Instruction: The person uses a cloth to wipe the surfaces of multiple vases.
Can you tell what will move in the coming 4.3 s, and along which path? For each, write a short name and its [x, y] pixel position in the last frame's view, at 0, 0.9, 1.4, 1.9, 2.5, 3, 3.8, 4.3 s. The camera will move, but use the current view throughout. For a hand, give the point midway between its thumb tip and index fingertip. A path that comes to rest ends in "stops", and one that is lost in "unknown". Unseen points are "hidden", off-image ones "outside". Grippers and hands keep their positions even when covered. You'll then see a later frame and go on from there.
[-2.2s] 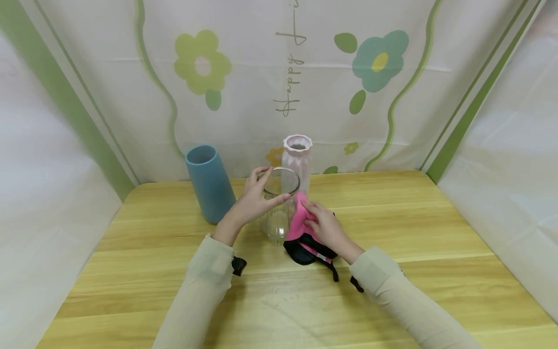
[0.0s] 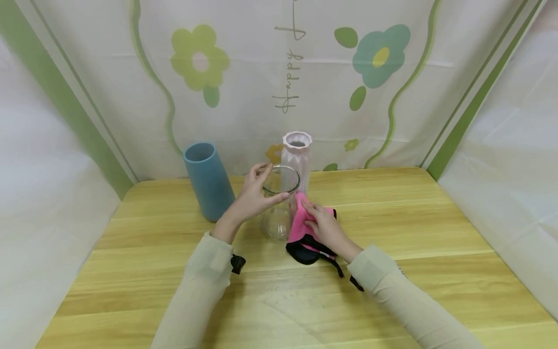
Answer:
pink and black cloth: [306, 237] [300, 229] [299, 228] [297, 225] [304, 238] [296, 223] [303, 235] [297, 225]
right hand: [304, 213] [299, 206] [299, 203] [298, 200] [301, 211] [299, 198] [301, 208] [298, 201]

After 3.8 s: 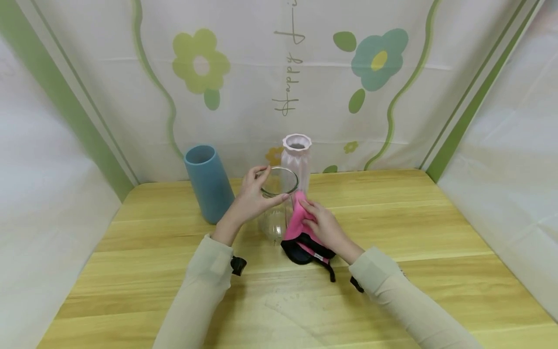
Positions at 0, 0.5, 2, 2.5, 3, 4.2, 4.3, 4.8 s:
pink and black cloth: [303, 237] [297, 227] [304, 239] [301, 235] [296, 226] [295, 225] [297, 228] [303, 240]

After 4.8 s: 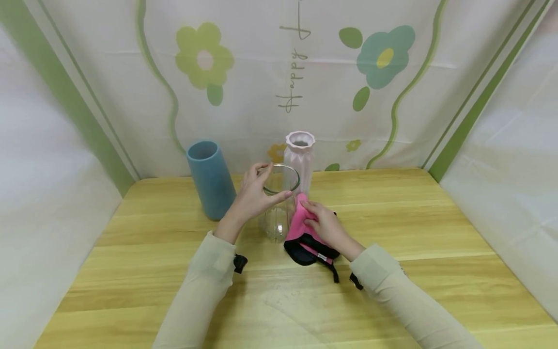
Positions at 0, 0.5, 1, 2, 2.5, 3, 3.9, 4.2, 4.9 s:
clear glass vase: [279, 205] [279, 204] [279, 206] [279, 204] [276, 202] [271, 189] [265, 180] stops
pink and black cloth: [305, 238] [298, 225] [305, 238] [300, 230] [303, 237] [319, 234] [333, 226] stops
left hand: [281, 177] [280, 178] [281, 177] [281, 177] [277, 174] [268, 163] [262, 152] [272, 145] [303, 144]
right hand: [303, 211] [300, 200] [302, 213] [299, 206] [301, 213] [319, 210] [337, 202] stops

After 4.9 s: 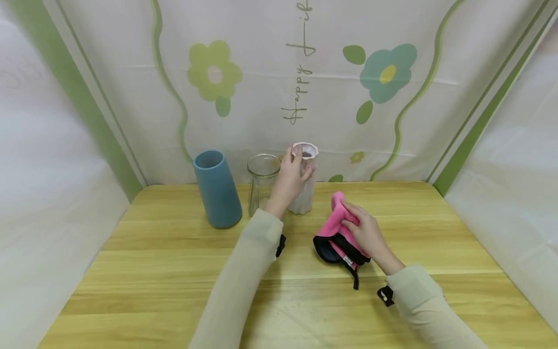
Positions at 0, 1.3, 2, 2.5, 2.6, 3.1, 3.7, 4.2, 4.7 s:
pink and black cloth: [337, 235] [339, 223] [331, 215] [327, 217] [326, 216] [325, 218] [324, 228] [328, 247] [329, 238]
pale pink ribbed vase: [303, 180] [308, 188] [310, 200] stops
left hand: [307, 155] [311, 163] [315, 180] [316, 181] [318, 179] stops
right hand: [343, 212] [348, 200] [340, 192] [333, 195] [332, 195] [330, 197] [330, 209] [327, 223] [330, 213]

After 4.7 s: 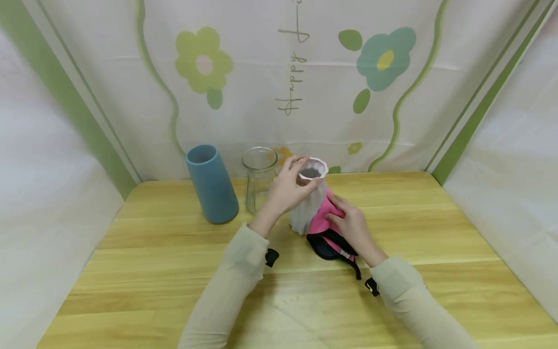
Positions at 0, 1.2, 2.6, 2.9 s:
pink and black cloth: [327, 231] [327, 229] [326, 220] [328, 236]

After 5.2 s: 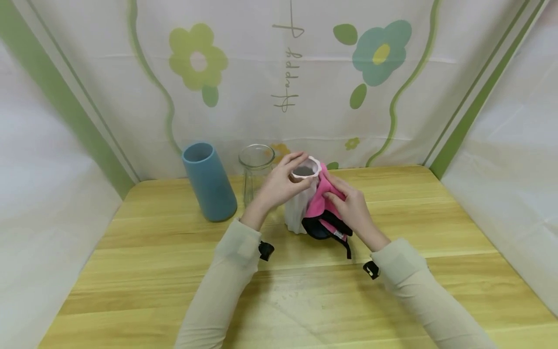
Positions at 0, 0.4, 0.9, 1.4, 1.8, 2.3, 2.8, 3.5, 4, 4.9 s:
pink and black cloth: [323, 209] [322, 211] [326, 231] [325, 216] [322, 209] [322, 220] [325, 227] [321, 212] [323, 230] [326, 209]
right hand: [324, 185] [324, 186] [322, 203] [324, 191] [325, 185] [323, 197] [322, 201] [324, 192] [322, 205] [326, 189]

